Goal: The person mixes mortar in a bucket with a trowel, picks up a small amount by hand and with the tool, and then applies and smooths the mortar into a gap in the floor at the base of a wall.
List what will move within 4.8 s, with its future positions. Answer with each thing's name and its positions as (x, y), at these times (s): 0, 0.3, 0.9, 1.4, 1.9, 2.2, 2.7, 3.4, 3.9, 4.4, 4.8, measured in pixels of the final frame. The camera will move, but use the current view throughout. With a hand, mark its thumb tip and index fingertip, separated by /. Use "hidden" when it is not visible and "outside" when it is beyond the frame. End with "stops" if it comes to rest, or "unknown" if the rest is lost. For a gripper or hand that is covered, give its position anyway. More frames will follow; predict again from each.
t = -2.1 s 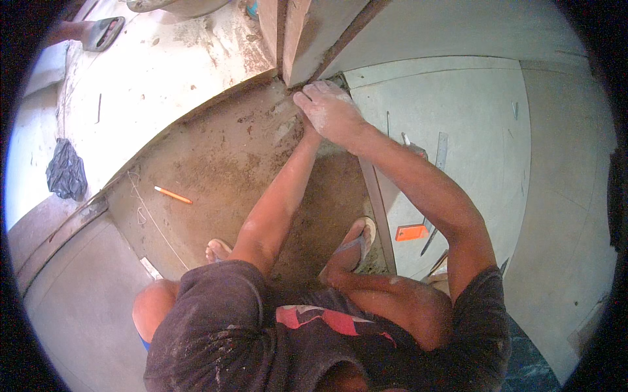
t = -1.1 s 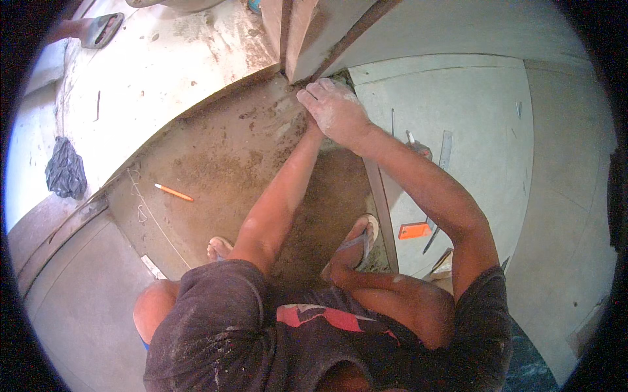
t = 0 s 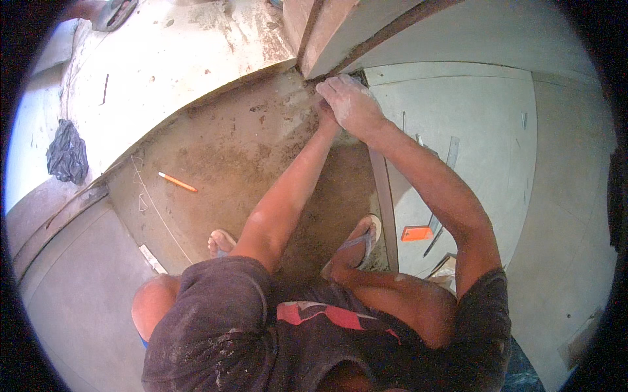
small mortar-covered trowel: hidden hidden hidden hidden hidden (398, 107) (430, 125) (426, 117) (429, 115) (444, 127) (443, 129)
left hand: (354, 98)/(346, 89) (353, 102)/(345, 92) (355, 100)/(345, 90) (355, 100)/(344, 89) (349, 97)/(345, 89) (355, 93)/(350, 79) (351, 93)/(352, 76) (351, 97)/(355, 81) (357, 96)/(352, 78) (364, 98)/(364, 77) (360, 113)/(362, 97)
right hand: (332, 103)/(324, 90) (321, 108)/(316, 98) (329, 104)/(321, 90) (332, 101)/(325, 87) (342, 106)/(332, 90) (389, 122)/(389, 104) (414, 139)/(416, 126) (410, 129)/(411, 116) (410, 125)/(413, 112) (424, 137)/(428, 124) (423, 139)/(426, 126)

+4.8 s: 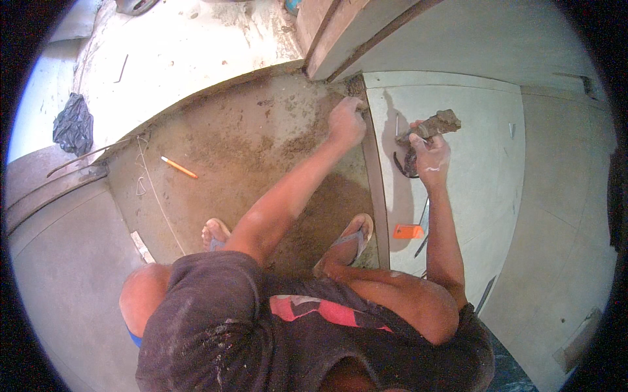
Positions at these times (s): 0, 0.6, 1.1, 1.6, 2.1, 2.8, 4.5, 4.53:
small mortar-covered trowel: (432, 127) (433, 131) (383, 110) hidden hidden (402, 114) (380, 107) (381, 107)
small dark tile piece: hidden hidden hidden hidden hidden (344, 100) (352, 80) (352, 80)
left hand: (356, 113)/(358, 99) (352, 108)/(349, 91) (361, 105)/(355, 88) (363, 114)/(352, 98) (364, 112)/(355, 100) (348, 101)/(345, 98) (364, 86)/(348, 86) (364, 86)/(348, 87)
right hand: (414, 136)/(416, 125) (415, 139)/(418, 128) (376, 120)/(379, 104) (336, 104)/(326, 91) (340, 102)/(331, 90) (387, 123)/(390, 108) (381, 121)/(383, 110) (381, 121)/(384, 111)

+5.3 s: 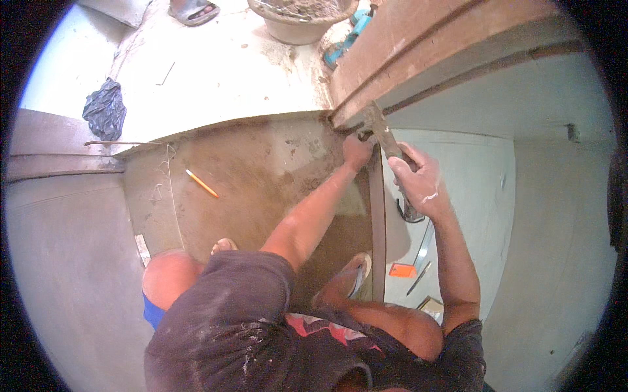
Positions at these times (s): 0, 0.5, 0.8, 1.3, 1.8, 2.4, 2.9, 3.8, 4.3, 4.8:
small mortar-covered trowel: (388, 140) (313, 15) (328, 16) (322, 16) (344, 62) (388, 168) (372, 158) stops
small dark tile piece: (364, 135) (369, 135) (366, 138) (368, 138) (369, 139) (354, 136) stops
left hand: (374, 137)/(363, 135) (376, 139)/(363, 143) (375, 141)/(364, 145) (375, 141)/(365, 140) (374, 137)/(367, 139) (365, 136)/(359, 138) stops
right hand: (391, 159)/(391, 147) (311, 13)/(324, 12) (330, 14)/(337, 17) (319, 4)/(317, 11) (340, 49)/(331, 53) (392, 176)/(394, 169) (370, 173)/(381, 160) (373, 171)/(378, 159) (376, 167)/(380, 155) (376, 165)/(379, 156)

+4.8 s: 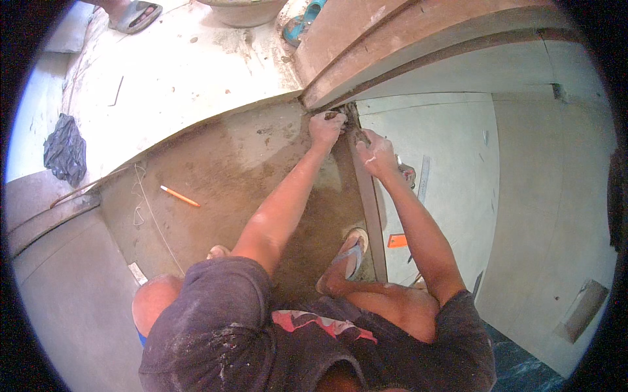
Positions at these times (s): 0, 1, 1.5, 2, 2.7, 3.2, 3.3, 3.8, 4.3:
small mortar-covered trowel: (359, 131) (361, 142) (369, 166) (371, 133) (358, 131) (353, 195) (358, 191) (363, 189) (376, 184)
right hand: (361, 142)/(363, 131) (367, 158)/(368, 144) (369, 177)/(371, 167) (372, 148)/(372, 139) (360, 144)/(358, 136) (359, 201)/(362, 187) (357, 209)/(361, 195) (365, 203)/(368, 191) (376, 197)/(379, 185)

